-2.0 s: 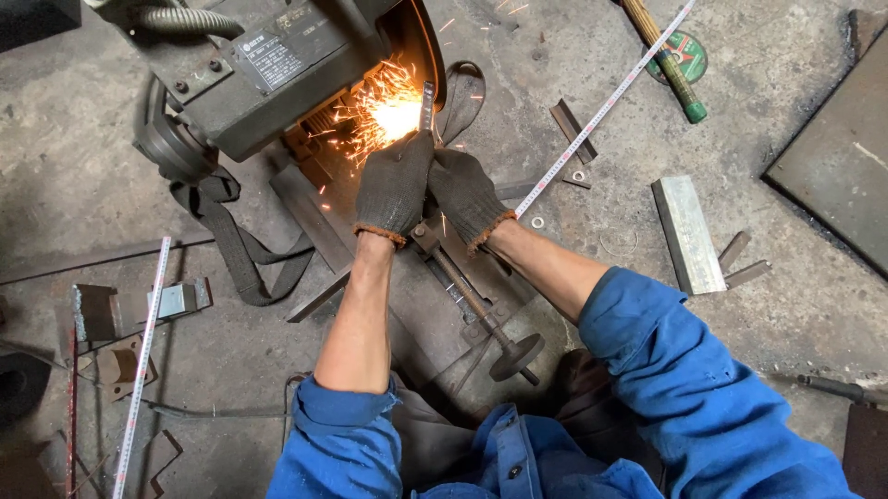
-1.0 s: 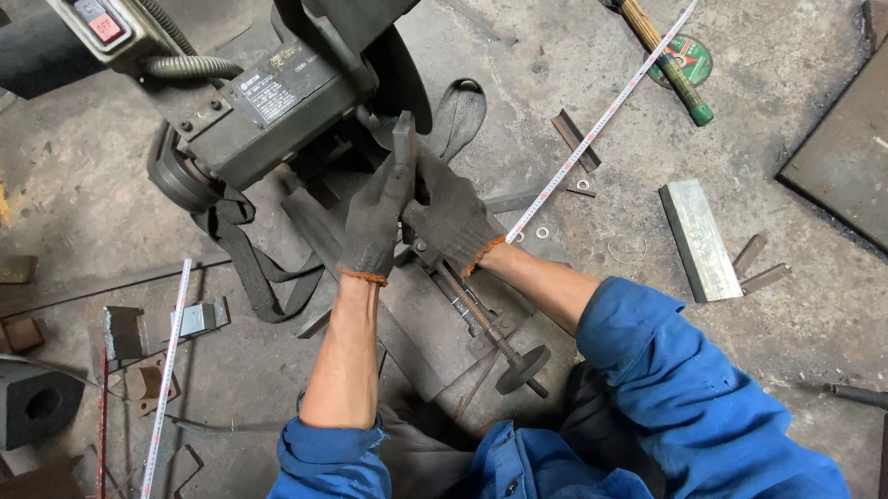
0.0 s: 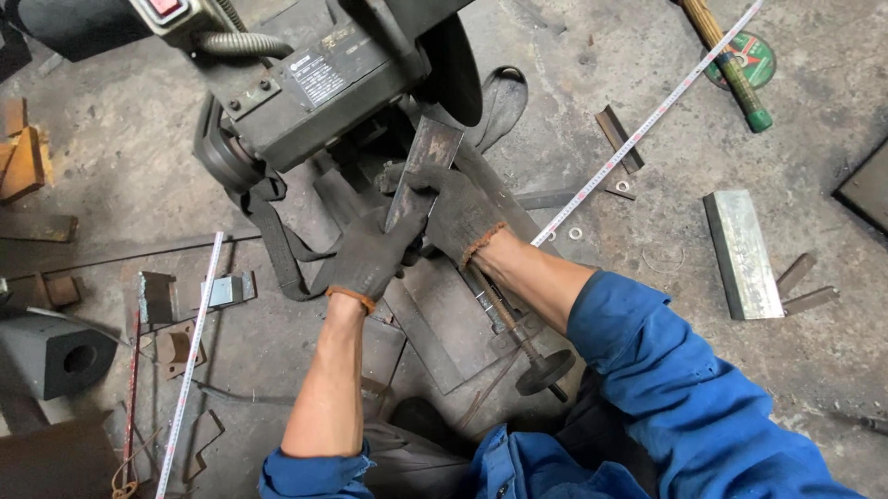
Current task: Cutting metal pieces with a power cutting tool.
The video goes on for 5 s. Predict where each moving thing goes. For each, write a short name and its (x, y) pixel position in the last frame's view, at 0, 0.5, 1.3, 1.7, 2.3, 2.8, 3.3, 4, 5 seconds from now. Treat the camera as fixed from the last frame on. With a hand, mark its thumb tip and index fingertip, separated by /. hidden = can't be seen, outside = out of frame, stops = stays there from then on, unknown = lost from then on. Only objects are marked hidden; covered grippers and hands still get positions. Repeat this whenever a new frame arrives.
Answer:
flat rectangular steel plate: (422, 175) (417, 146) (418, 149) (420, 147) (421, 144) (424, 156) (413, 173) (426, 167) (425, 141)
left hand: (417, 206)/(382, 202) (399, 176)/(387, 160) (400, 178)/(390, 163) (401, 178)/(390, 162) (402, 176)/(391, 157) (397, 189)/(390, 166) (382, 186)/(372, 137) (428, 229)/(392, 200) (429, 180)/(417, 176)
right hand: (414, 182)/(394, 177) (400, 140)/(402, 149) (403, 148)/(397, 158) (403, 145)/(397, 156) (405, 143)/(397, 156) (386, 179)/(400, 163) (384, 214)/(387, 154) (426, 185)/(422, 180) (417, 153)/(408, 146)

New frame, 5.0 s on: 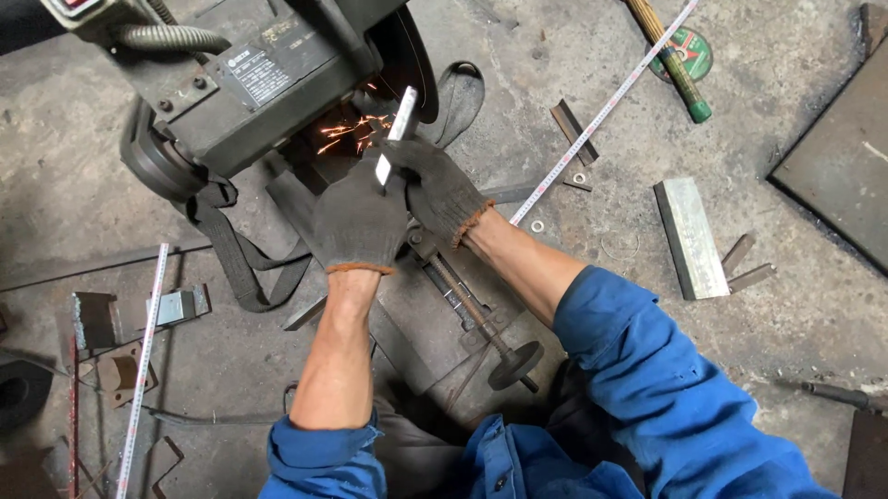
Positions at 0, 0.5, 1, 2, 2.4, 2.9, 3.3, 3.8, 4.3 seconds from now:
flat rectangular steel plate: (395, 134) (412, 137) (413, 136) (415, 127) stops
right hand: (388, 147)/(376, 139) (397, 148)/(382, 145) (399, 153)/(382, 150) (401, 167)/(382, 158) (398, 164)/(381, 154) (397, 147)/(385, 147) (400, 143)/(385, 144) stops

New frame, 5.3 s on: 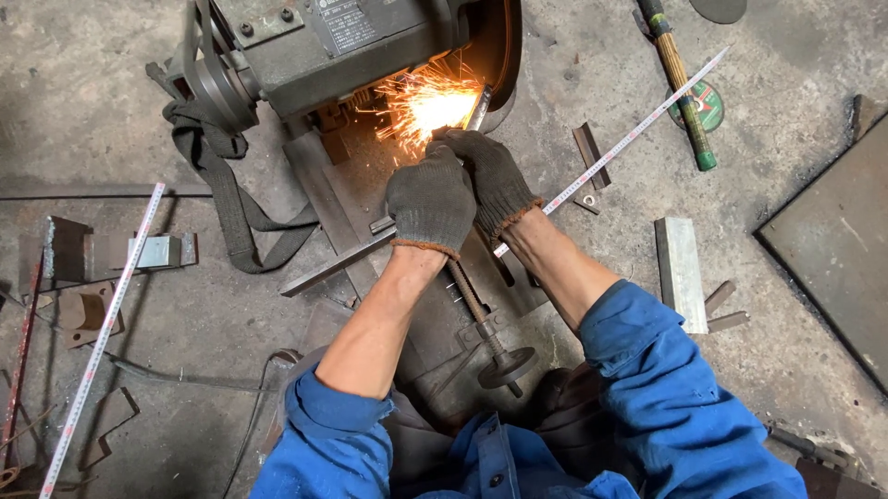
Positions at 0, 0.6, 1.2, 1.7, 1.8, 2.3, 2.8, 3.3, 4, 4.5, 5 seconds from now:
flat rectangular steel plate: (475, 119) (470, 118) (471, 117) (470, 115) (470, 115) (472, 115) (474, 117) (474, 117) (479, 113) (432, 147) (424, 140)
left hand: (460, 168)/(437, 166) (456, 167)/(438, 165) (455, 165)/(438, 165) (453, 167)/(435, 162) (452, 166)/(434, 161) (455, 167)/(436, 163) (455, 164)/(436, 159) (456, 166)/(435, 164) (456, 165)/(437, 162) (418, 170)/(423, 145) (431, 181)/(428, 170)
right hand: (456, 135)/(439, 133) (451, 136)/(432, 133) (449, 137)/(431, 133) (450, 135)/(431, 131) (450, 133)/(431, 131) (450, 134)/(431, 131) (450, 136)/(429, 132) (451, 136)/(432, 132) (453, 142)/(437, 129) (407, 181)/(441, 124) (402, 180)/(438, 121)

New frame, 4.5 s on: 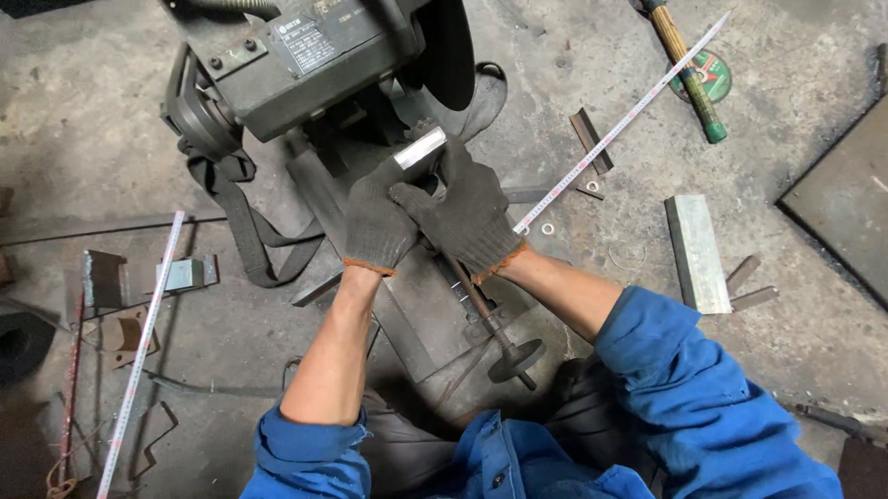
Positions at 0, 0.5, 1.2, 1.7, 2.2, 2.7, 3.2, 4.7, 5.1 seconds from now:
flat rectangular steel plate: (420, 157) (413, 150) (421, 147) (427, 151) (423, 153) (429, 154) (429, 153) (443, 200) (435, 217)
left hand: (411, 180)/(415, 156) (426, 189)/(424, 178) (430, 193)/(415, 159) (422, 191)/(410, 155) (425, 191)/(412, 156) (430, 194)/(414, 157) (429, 194)/(416, 155) (432, 228)/(438, 195) (438, 240)/(449, 205)
right hand: (396, 192)/(426, 134) (392, 192)/(422, 131) (417, 131)/(402, 135) (416, 139)/(402, 149) (414, 146)/(402, 154) (423, 144)/(408, 146) (420, 145)/(406, 146) (425, 227)/(454, 180) (437, 231)/(438, 192)

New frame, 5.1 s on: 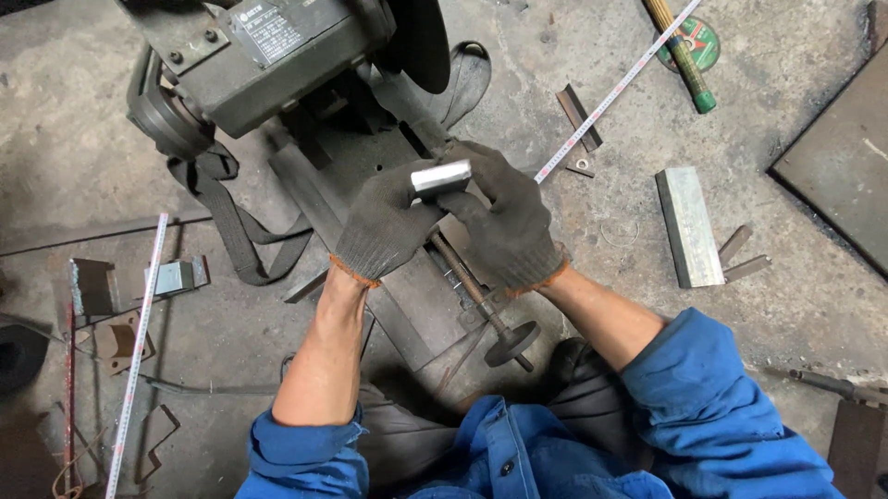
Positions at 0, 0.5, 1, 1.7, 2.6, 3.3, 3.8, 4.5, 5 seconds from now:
flat rectangular steel plate: (441, 182) (501, 156) (546, 127) (456, 170) (454, 120) (462, 105) stops
left hand: (446, 207)/(456, 169) (478, 188)/(484, 178) (505, 189)/(517, 175) (457, 158)/(446, 156) (446, 171)/(429, 123) (426, 136)/(427, 108) (428, 136)/(423, 104) (429, 140)/(424, 114) (429, 142)/(424, 113)
right hand: (444, 197)/(444, 154) (519, 128)/(498, 135) (574, 98)/(541, 108) (460, 206)/(476, 149) (434, 121)/(430, 135) (442, 102)/(432, 114) stops

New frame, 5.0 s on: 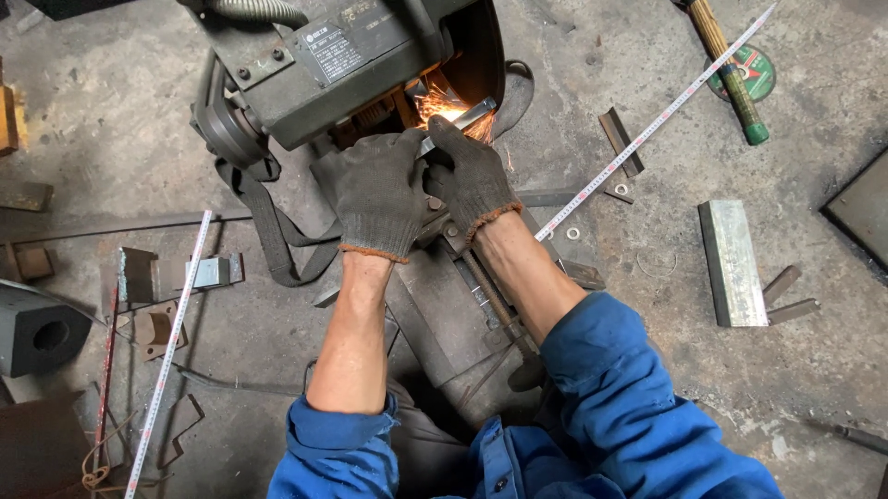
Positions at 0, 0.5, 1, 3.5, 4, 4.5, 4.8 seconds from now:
flat rectangular steel plate: (457, 125) (459, 125) (480, 154) (393, 171) (389, 162) (395, 155) (398, 151)
left hand: (419, 161)/(416, 132) (423, 160)/(418, 130) (440, 200)/(446, 179) unknown
right hand: (437, 119)/(429, 135) (443, 123)/(434, 130) (437, 175)/(473, 153) (469, 268)/(468, 253) (500, 305)/(499, 285) (518, 290)/(522, 267) (524, 191)/(532, 167)

